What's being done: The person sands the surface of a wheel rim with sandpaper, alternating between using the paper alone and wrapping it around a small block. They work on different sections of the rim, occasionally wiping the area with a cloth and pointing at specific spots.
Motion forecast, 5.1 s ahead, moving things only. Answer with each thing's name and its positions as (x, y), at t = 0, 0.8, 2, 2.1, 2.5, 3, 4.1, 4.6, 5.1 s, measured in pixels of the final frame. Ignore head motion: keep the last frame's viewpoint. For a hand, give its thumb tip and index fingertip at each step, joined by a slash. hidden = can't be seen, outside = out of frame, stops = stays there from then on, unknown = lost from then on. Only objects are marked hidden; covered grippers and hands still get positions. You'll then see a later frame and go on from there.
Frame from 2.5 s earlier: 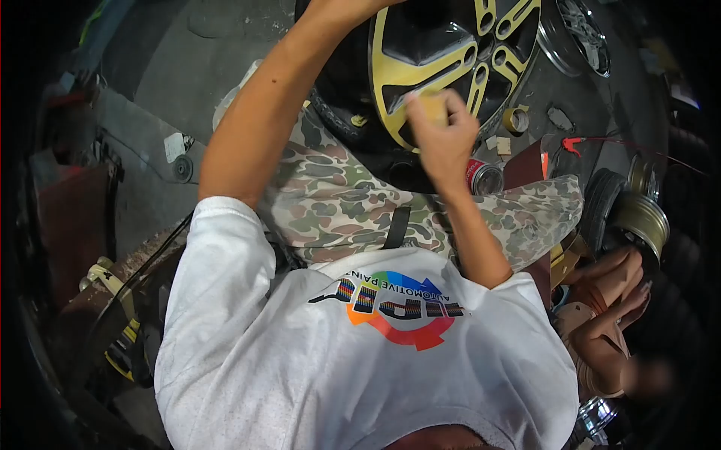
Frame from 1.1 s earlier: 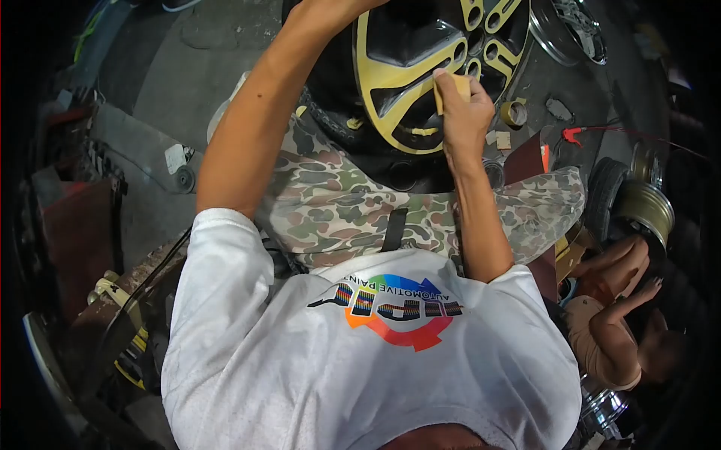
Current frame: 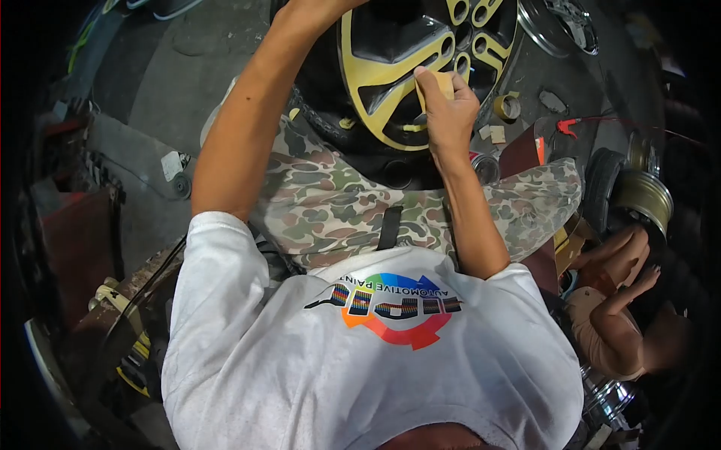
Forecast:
yellow sandpaper block: (437, 89) (434, 92) (437, 91) (444, 84) (432, 90) (436, 89) (444, 81) (400, 112) (413, 132)
right hand: (414, 72)/(418, 89) (427, 68)/(426, 79) (428, 66)/(425, 74) (431, 66)/(427, 75) (426, 68)/(424, 87) (425, 69)/(423, 77) (431, 65)/(432, 84) (397, 89)/(402, 109) (406, 120)/(414, 137)

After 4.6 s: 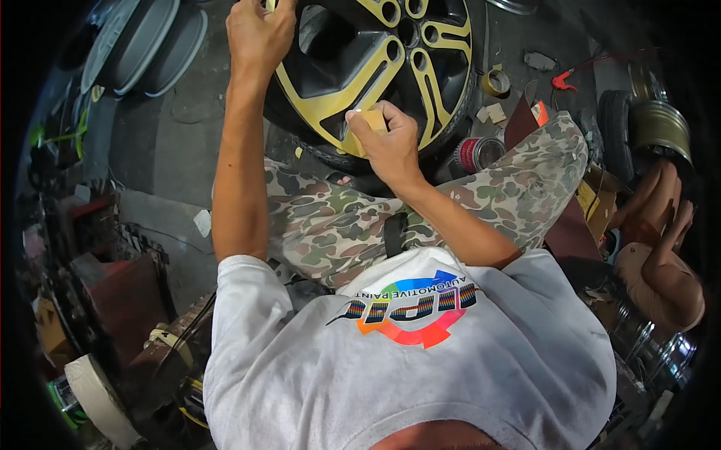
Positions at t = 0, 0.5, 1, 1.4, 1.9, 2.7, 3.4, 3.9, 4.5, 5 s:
black and yellow wheel rim: (408, 33) (411, 32) (409, 32) (409, 32) (409, 32) (409, 32) (409, 32) (373, 34) (394, 34) (405, 38)
yellow sandpaper block: (365, 128) (381, 143) (539, 87) (541, 100) (522, 97) (507, 92) (494, 99) (498, 97) (487, 93) (507, 109)
left hand: outside outside (368, 129)/(370, 92) (376, 120)/(368, 82) (379, 123)/(364, 89) (377, 146)/(358, 109) (451, 1)/outside outside outside outside
right hand: (354, 109)/(367, 125) (370, 134)/(386, 146) (537, 68)/(531, 84) (534, 79)/(530, 94) (511, 80)/(513, 95) (493, 81)/(498, 83) (487, 101)/(497, 89) (490, 101)/(501, 85) (480, 100)/(488, 87) (497, 110)/(505, 103)

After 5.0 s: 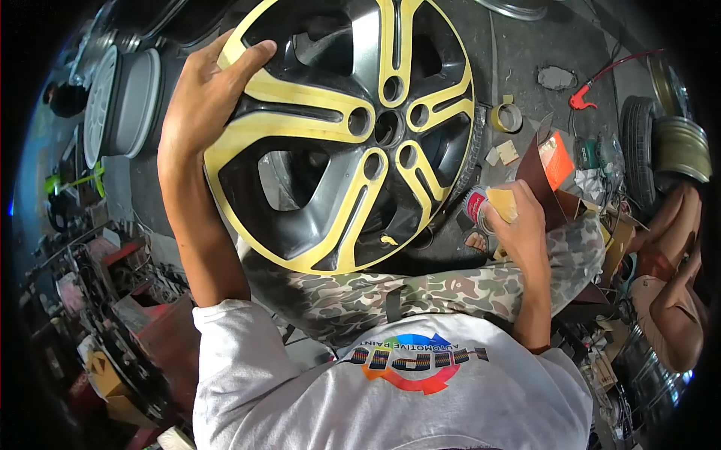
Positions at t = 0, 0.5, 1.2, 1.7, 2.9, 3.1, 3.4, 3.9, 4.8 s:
yellow sandpaper block: (501, 202) (502, 274) (454, 369) (468, 406) hidden hidden hidden hidden hidden
small gray-beige sandpaper piece: (493, 156) (493, 156) (493, 156) (493, 156) (493, 156) (493, 153) (499, 146) (500, 145) (436, 160)
left hand: (271, 47)/(268, 44) (244, 41)/(248, 41) (648, 378)/(690, 267) outside (255, 355)/(248, 301) (239, 308)/(239, 265) (222, 301)/(218, 262) (204, 236)/(197, 207) (290, 17)/(295, 1)
right hand: (490, 206)/(500, 193) (485, 273)/(500, 257) (446, 373)/(459, 366) (452, 404)/(469, 402) (484, 201)/(488, 194) (487, 160)/(494, 152) (486, 150)/(502, 151) (489, 155)/(502, 145) (442, 151)/(433, 155)

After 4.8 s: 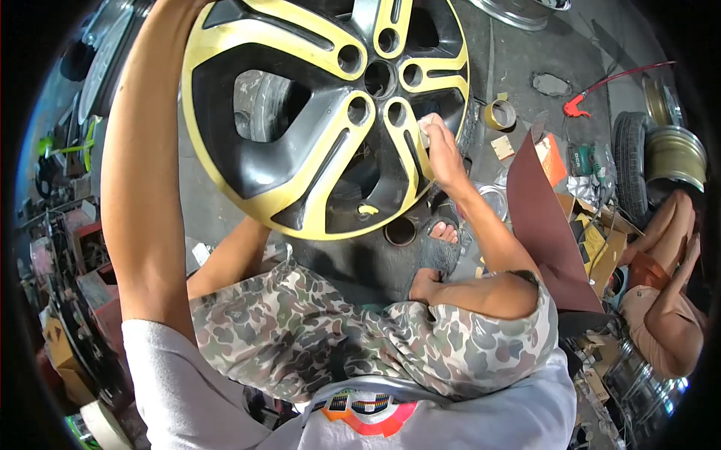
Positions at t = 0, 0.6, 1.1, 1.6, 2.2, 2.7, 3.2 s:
black and yellow wheel rim: (380, 79) (419, 140) (418, 129) (405, 116) (411, 134) (414, 133) (412, 126)
small gray-beige sandpaper piece: (425, 134) (435, 161) (500, 217) (494, 218) (500, 198) (514, 132) (494, 110)
right hand: (432, 122)/(422, 128) (442, 167)/(433, 168) (508, 216)/(500, 210) (497, 212)/(489, 209) (503, 193)/(498, 197) (515, 135)/(515, 125) (483, 117)/(483, 100)

